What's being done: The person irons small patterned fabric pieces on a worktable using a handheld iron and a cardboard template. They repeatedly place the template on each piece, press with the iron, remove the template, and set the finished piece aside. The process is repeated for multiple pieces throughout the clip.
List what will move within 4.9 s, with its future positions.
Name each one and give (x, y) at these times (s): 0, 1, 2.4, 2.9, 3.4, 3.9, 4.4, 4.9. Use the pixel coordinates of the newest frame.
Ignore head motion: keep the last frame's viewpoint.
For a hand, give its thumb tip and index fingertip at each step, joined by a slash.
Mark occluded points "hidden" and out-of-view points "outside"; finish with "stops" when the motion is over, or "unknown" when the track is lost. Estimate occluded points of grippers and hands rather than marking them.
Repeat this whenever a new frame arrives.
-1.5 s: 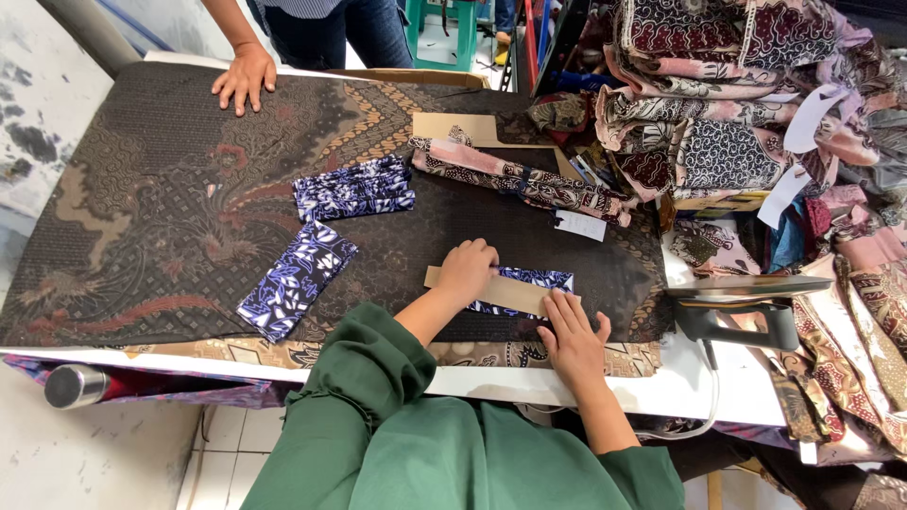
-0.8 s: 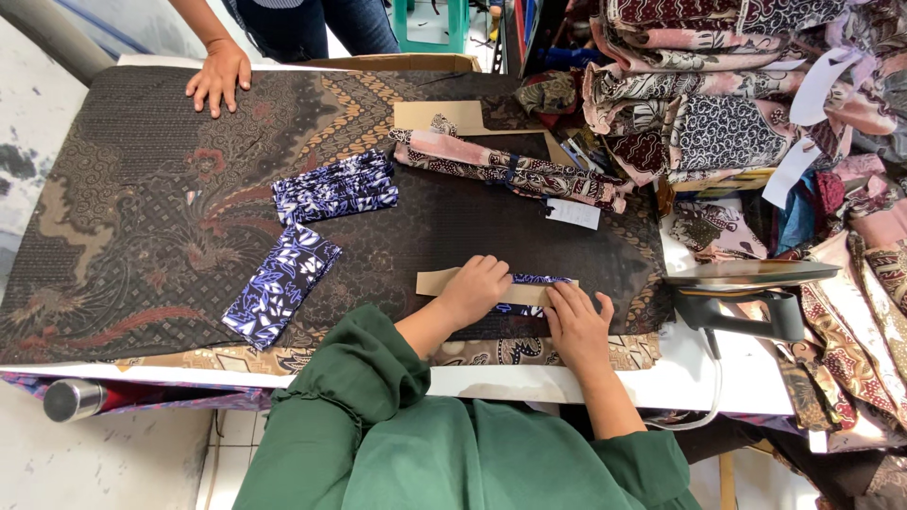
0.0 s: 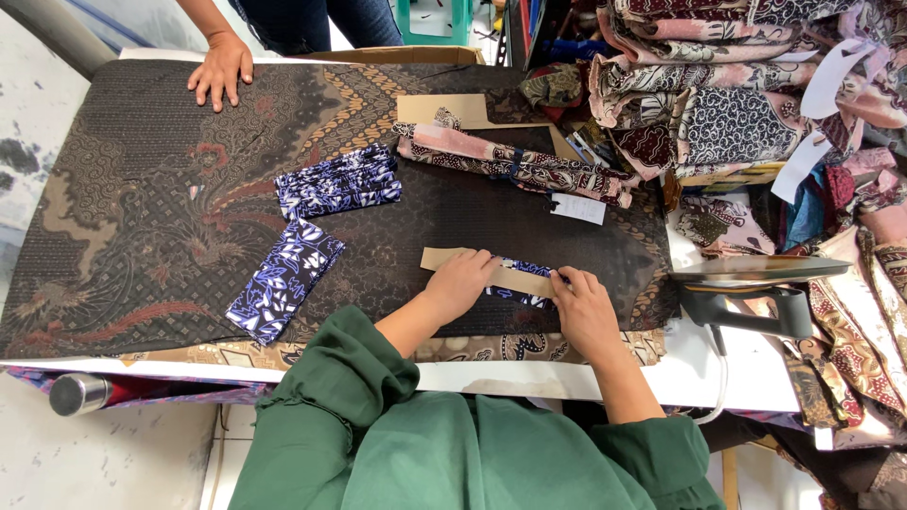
gray handheld iron: (748, 295) (748, 295) (748, 295) (743, 276) (593, 314) (583, 303) (590, 292) (574, 279)
left hand: (482, 280)/(497, 260) (520, 298)/(516, 261) (539, 294)/(555, 284) (538, 292)/(552, 284) (539, 295)/(544, 279) (507, 296)/(515, 260) (505, 289)/(501, 262) (475, 281)/(478, 258)
right hand: (556, 302)/(552, 273) (551, 297)/(555, 276) (563, 292)/(573, 279) (763, 277)/(794, 282) (582, 280)/(618, 274) (568, 280)/(599, 266) (546, 271)/(579, 267) (528, 263)/(561, 255)

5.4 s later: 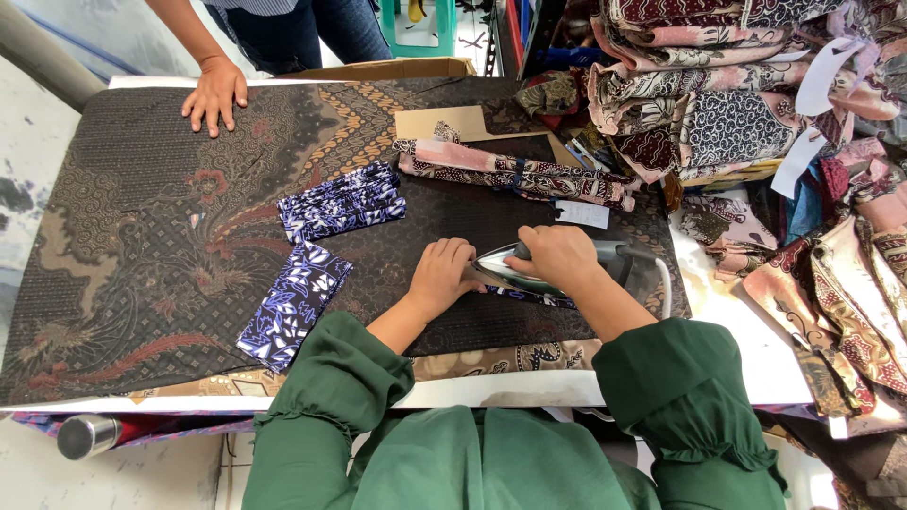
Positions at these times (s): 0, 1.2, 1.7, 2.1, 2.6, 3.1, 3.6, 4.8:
gray handheld iron: (557, 268) (599, 331) (562, 312) (541, 308) (576, 339) (782, 297) (789, 309) (789, 309)
long cardboard strip template: (507, 282) (517, 283) (513, 282) (512, 280) (484, 277) (508, 288) (512, 273) (143, 292)
purple floral fabric piece: (524, 290) (533, 284) (529, 279) (529, 277) (499, 284) (525, 293) (525, 293) (517, 288)
left hand: (483, 291)/(472, 256) (485, 289)/(471, 273) (482, 285)/(470, 269) (466, 260)/(468, 248) (458, 258)/(458, 243) (455, 265)/(452, 256) (445, 268)/(430, 256) (102, 332)/(98, 343)
right hand: (506, 262)/(533, 246) (556, 319)/(589, 311) (519, 306)/(550, 299) (493, 299)/(521, 285) (530, 308)/(559, 296) (837, 279)/(824, 291) (601, 296)/(631, 259) (536, 312)/(555, 274)

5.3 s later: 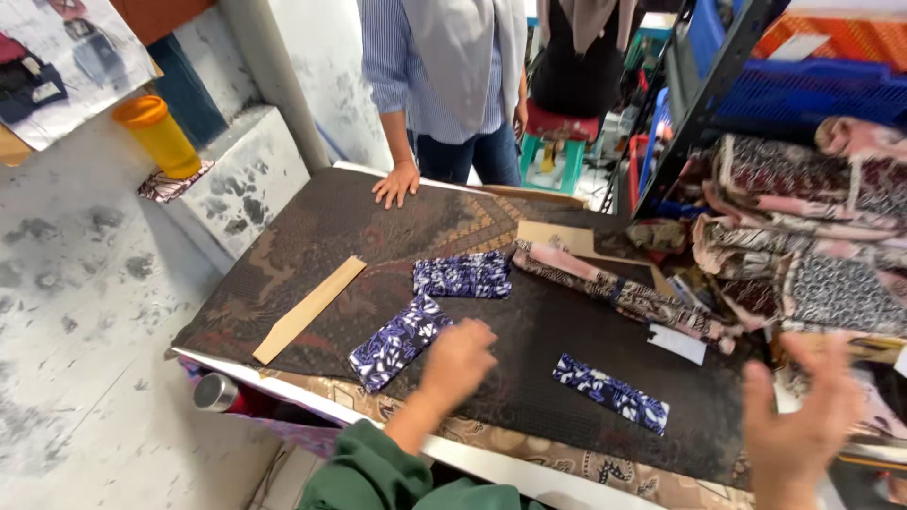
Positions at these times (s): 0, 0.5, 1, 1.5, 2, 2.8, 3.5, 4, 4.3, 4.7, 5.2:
gray handheld iron: (872, 479) (872, 479) (872, 479) (872, 479) (872, 479) (872, 479) (872, 479) outside (780, 432) (695, 430) (649, 398)
purple floral fabric piece: (611, 394) (603, 377) (611, 384) (611, 390) (612, 396) (610, 397) (603, 398) (604, 395) (602, 394) (595, 386) (589, 382)
left hand: (488, 360)/(488, 342) (557, 424)/(566, 382) (579, 354)/(584, 344) (578, 371)/(589, 364) (572, 384)/(586, 376) (567, 390)/(582, 377) (578, 420)/(617, 398) (578, 422)/(617, 399) (579, 426)/(616, 405) (561, 406)/(570, 388) (542, 387)/(555, 373)
right hand: (750, 364)/(801, 349) (615, 432)/(629, 405) (654, 381)/(658, 370) (648, 400)/(646, 389) (653, 424)/(644, 409) (650, 426)/(644, 412) (636, 446)/(654, 409) outside (740, 416)/(790, 433) (655, 413)/(697, 418) (603, 382)/(632, 375)

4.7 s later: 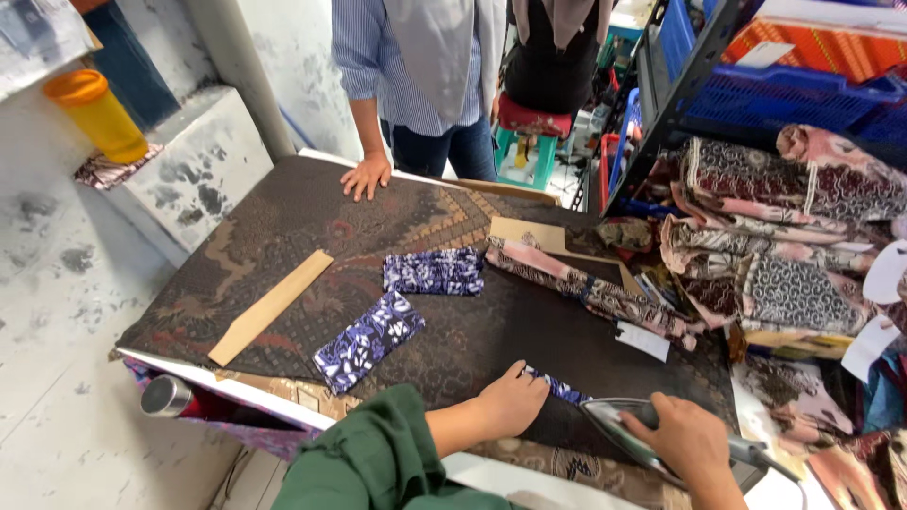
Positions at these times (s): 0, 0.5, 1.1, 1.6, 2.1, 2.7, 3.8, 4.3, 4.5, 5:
gray handheld iron: (663, 438) (620, 404) (616, 381) (599, 373) (626, 392) (859, 441) (804, 448) stops
purple floral fabric piece: (567, 392) (561, 389) (555, 387) (563, 391) (572, 397) (572, 397) (440, 269) (436, 270) (435, 272) (446, 269)
left hand: (533, 413)/(543, 395) (515, 394)/(528, 381) (515, 378)/(523, 362) (514, 373)/(522, 351) (519, 385)/(527, 370) (521, 386)/(525, 370) (417, 285)/(414, 281) (465, 288)/(468, 279) (472, 292)/(475, 265) (445, 276)/(435, 252)
right hand: (624, 421)/(664, 425) (575, 389)/(603, 382) (573, 382)/(603, 381) (551, 374)/(579, 371) (574, 386)/(605, 387) outside/(894, 474) (718, 479)/(759, 471) (705, 471)/(746, 465) stops

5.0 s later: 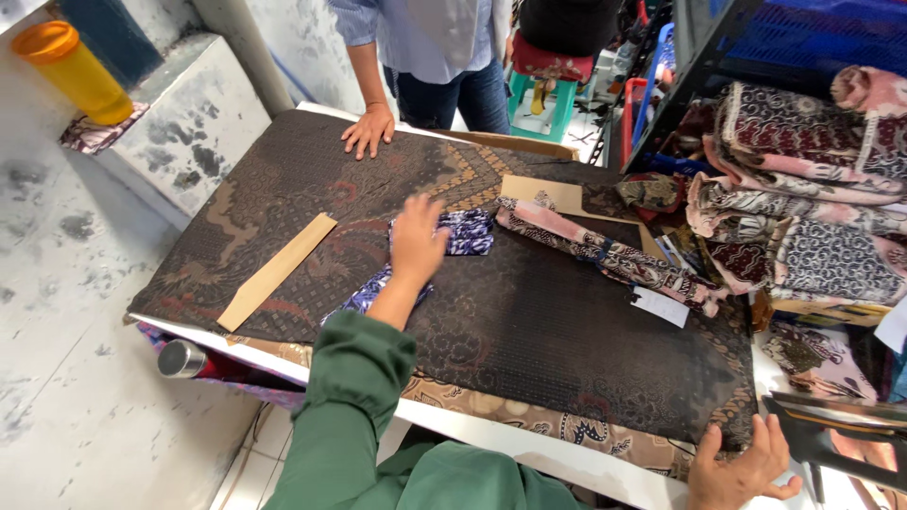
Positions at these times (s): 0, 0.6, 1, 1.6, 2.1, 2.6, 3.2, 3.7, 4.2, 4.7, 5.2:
long cardboard strip template: (278, 271) (278, 271) (278, 271) (285, 260) (298, 219) (569, 355) stops
purple floral fabric piece: (371, 295) (378, 296) (522, 406) (576, 385) (570, 349) stops
left hand: (447, 232)/(436, 206) (372, 273)/(369, 270) (541, 386)/(564, 374) (305, 259)/(285, 251) (311, 249)/(275, 236) (548, 368)/(557, 328) (536, 333)/(533, 323) (527, 371)/(530, 345) (496, 343)/(515, 309) (506, 349)/(518, 325) (505, 346)/(515, 324)
right hand: (712, 432)/(755, 427) (711, 437)/(740, 428) (570, 401)/(595, 358) (549, 396)/(563, 360) (558, 366)/(584, 330) (587, 401)/(603, 366) (584, 399)/(596, 369) (600, 391)/(612, 373) (605, 390)/(613, 371) (605, 391)/(612, 371) (597, 395)/(610, 369)

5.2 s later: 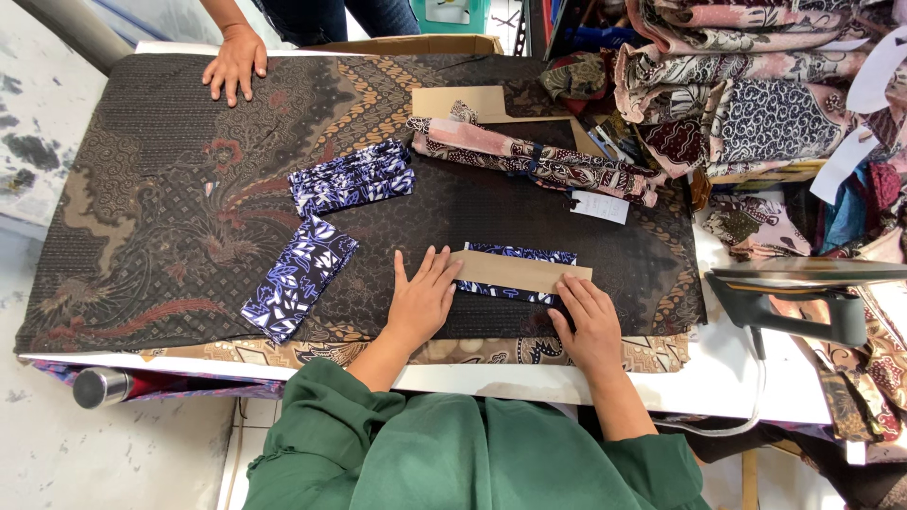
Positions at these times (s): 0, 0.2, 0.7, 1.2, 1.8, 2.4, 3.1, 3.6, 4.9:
gray handheld iron: (796, 296) (796, 296) (796, 296) (796, 296) (796, 296) (796, 296) (796, 296) (796, 296) (589, 266)
left hand: (451, 285)/(457, 260) (451, 283)/(455, 260) (449, 281)/(453, 258) (540, 269)/(544, 243) (541, 274)/(547, 264) (513, 283)/(520, 256) (511, 285)/(526, 257) (512, 289)/(537, 262) (510, 280)/(517, 263)
right hand: (552, 310)/(560, 282) (550, 311)/(560, 282) (550, 306)/(558, 284) (555, 304)/(558, 286) (562, 299)/(561, 285) (563, 291)/(566, 269) (562, 292)/(564, 269) (565, 292)/(571, 272) (539, 248)/(574, 238)

